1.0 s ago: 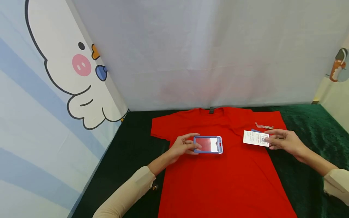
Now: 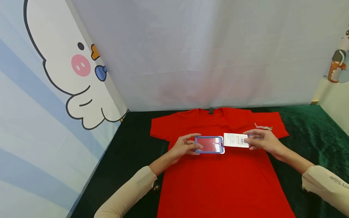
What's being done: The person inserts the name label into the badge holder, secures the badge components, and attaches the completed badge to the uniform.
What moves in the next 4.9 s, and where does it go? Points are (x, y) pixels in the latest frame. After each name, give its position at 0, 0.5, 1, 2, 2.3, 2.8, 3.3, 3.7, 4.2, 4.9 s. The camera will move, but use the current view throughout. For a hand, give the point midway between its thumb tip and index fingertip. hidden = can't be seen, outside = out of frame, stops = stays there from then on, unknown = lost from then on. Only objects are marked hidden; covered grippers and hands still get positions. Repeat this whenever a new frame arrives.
white printed name label: (236, 140) (228, 142) (226, 144) (225, 144) (226, 143) (222, 144) (219, 144) (217, 144) stops
right hand: (240, 135) (231, 137) (229, 138) (227, 138) (228, 137) (224, 138) (222, 137) (220, 137) stops

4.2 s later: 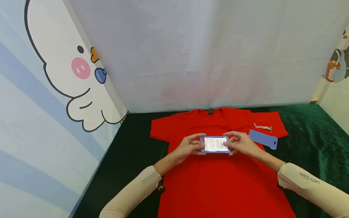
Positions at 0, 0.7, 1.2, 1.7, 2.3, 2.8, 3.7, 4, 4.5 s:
white printed name label: (216, 144) (214, 144) (214, 145) (214, 144) (210, 144) stops
right hand: (218, 138) (218, 138) (218, 138) (218, 138) (231, 137) (252, 135) (264, 142) stops

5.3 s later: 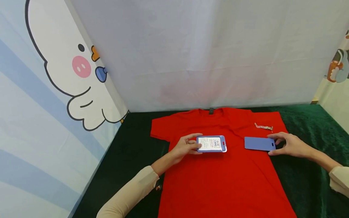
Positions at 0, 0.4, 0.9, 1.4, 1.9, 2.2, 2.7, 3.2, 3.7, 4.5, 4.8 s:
blue badge back cover: (260, 144) (260, 142) (253, 140) (247, 139) (242, 141) (241, 141) (240, 142) stops
right hand: (261, 142) (261, 142) (256, 139) (250, 138) (246, 139) (244, 139) (243, 141) (241, 142) (242, 140) (241, 142) (240, 142)

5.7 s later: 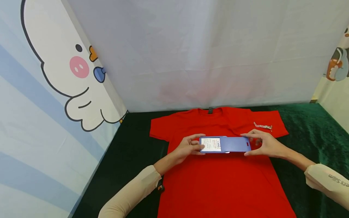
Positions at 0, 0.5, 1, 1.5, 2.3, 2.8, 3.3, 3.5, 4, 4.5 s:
blue badge back cover: (236, 144) (235, 145) (230, 145) (228, 144) (227, 144) (225, 144) (222, 144) stops
right hand: (237, 143) (237, 143) (232, 143) (236, 141) (235, 141) (232, 141) (230, 142) stops

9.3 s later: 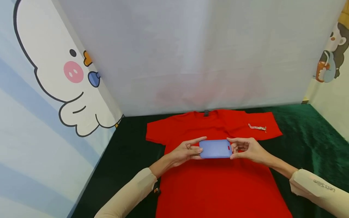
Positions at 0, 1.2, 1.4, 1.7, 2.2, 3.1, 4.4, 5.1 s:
blue badge holder frame with clear window: (215, 149) (210, 148) stops
blue badge back cover: (216, 149) (210, 148) stops
badge clip with clear strap: (257, 128) (257, 128) (257, 128) (257, 128) (254, 128) (255, 130) (232, 145) (226, 147)
left hand: (200, 142) (195, 141) (194, 140) stops
right hand: (225, 145) (234, 134) (242, 126) (246, 123) (248, 125) (248, 129) (227, 144) (220, 146)

